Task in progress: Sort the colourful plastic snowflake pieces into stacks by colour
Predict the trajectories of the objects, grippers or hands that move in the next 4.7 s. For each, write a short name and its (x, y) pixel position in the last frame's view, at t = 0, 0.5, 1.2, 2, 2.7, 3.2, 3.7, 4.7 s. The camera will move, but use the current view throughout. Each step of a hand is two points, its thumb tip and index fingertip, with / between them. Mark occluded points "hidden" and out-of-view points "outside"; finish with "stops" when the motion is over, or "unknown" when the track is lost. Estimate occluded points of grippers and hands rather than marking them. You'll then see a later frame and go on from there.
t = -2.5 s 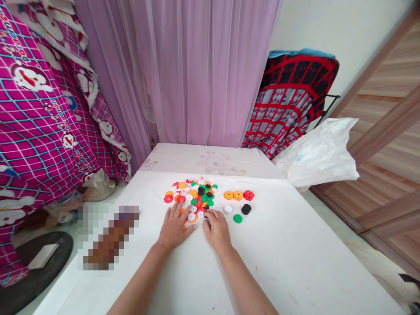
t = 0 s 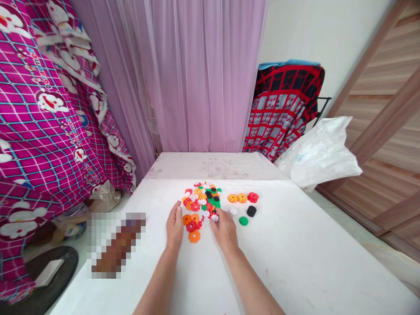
white snowflake piece: (215, 218) (215, 217) (219, 214) (233, 209) (233, 210) (233, 209) (233, 211) hidden
white snowflake piece: (205, 221) (205, 221) (205, 221) (205, 221) (205, 221) (205, 221) (207, 221) (235, 211)
right hand: (214, 219)/(214, 210) (215, 218)/(216, 209) (220, 217)/(220, 207) (234, 211)/(235, 202) (231, 211)/(235, 203) (233, 211)/(236, 202) (208, 224)/(207, 219) (236, 211)/(237, 203)

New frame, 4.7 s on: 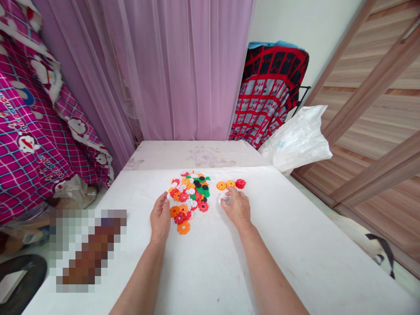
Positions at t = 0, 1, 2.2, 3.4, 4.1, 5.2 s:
white snowflake piece: (193, 205) (193, 203) (223, 198) hidden (222, 199) (222, 199)
red snowflake piece: (203, 206) (203, 206) (203, 206) (222, 190) (241, 182) (240, 183)
right hand: (225, 199)/(226, 191) (195, 207)/(193, 200) (225, 199)/(229, 187) (220, 192)/(223, 184) (240, 183)/(241, 175) (180, 219)/(180, 215)

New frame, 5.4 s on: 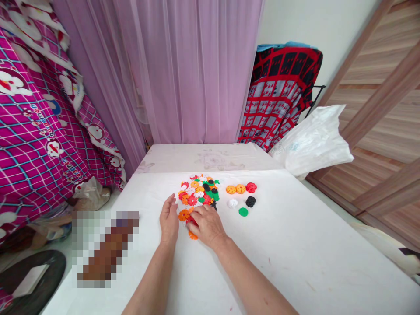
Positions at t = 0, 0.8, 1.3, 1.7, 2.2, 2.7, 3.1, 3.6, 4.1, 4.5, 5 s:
red snowflake piece: (192, 220) (201, 208) (255, 183) (252, 186) (251, 186) (251, 186) (251, 186) (251, 186) (251, 186) hidden hidden
red snowflake piece: hidden hidden (197, 218) (197, 218) (197, 218) (203, 214) (205, 215) (208, 212) (256, 181) (252, 186) (252, 186)
right hand: (188, 224)/(192, 221) (200, 211)/(201, 197) (253, 184)/(258, 175) (251, 185)/(254, 177) (237, 188)/(233, 186) (202, 216)/(199, 213) (203, 218)/(202, 213) (207, 216)/(205, 204) (253, 183)/(256, 172) (251, 186)/(251, 175) (227, 203)/(221, 203)

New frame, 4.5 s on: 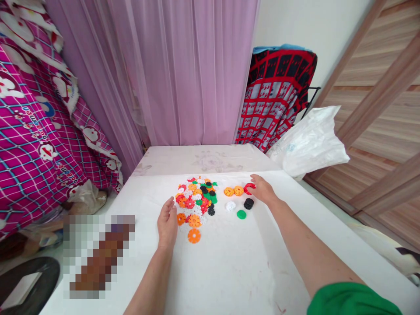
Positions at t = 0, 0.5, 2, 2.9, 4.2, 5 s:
orange snowflake piece: (194, 220) (194, 220) (232, 189) (228, 191) hidden hidden
orange snowflake piece: (194, 235) (194, 235) (194, 235) (194, 235) (230, 189) (229, 190)
right hand: (248, 187)/(249, 176) (224, 206)/(219, 206) (231, 191)/(231, 179) (221, 210)/(216, 210) (230, 191)/(230, 180) (215, 213)/(210, 212)

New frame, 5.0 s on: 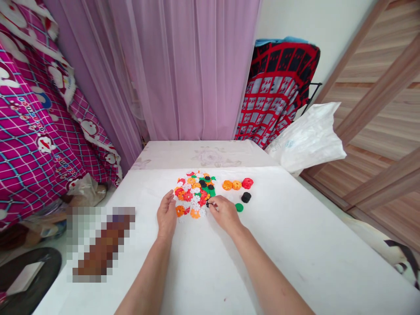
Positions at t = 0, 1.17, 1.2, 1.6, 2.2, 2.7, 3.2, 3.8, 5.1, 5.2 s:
black snowflake piece: (209, 204) (250, 193) (250, 193) (247, 195) (245, 197) (245, 197) (245, 197) (245, 197) hidden hidden
black snowflake piece: hidden (209, 199) (209, 199) (209, 199) (209, 202) (209, 204) (210, 209) (249, 193) (247, 197) (247, 197)
right hand: (213, 206)/(208, 205) (248, 194)/(252, 187) (250, 193)/(254, 186) (247, 196)/(250, 188) (209, 206)/(207, 202) (212, 209)/(211, 203) (209, 209)/(211, 208) (248, 193)/(249, 192) (201, 218)/(201, 212) (202, 217)/(201, 212)

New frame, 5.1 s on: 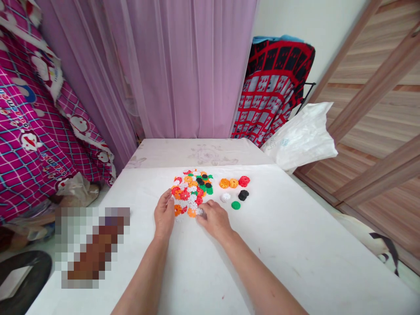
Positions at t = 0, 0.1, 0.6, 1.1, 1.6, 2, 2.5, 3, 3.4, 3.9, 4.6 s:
white snowflake piece: (199, 211) (200, 211) (226, 193) stops
white snowflake piece: hidden hidden (193, 206) (193, 206) (193, 206) (204, 207) (213, 208) (214, 206) stops
right hand: (199, 216)/(198, 210) (200, 216)/(198, 211) (228, 196)/(228, 192) (216, 205)/(213, 203) (193, 209)/(196, 204) (206, 207)/(206, 205) (209, 218)/(210, 210) (210, 219)/(210, 212) (209, 214)/(209, 204) (207, 214)/(209, 208) (209, 211)/(213, 204)

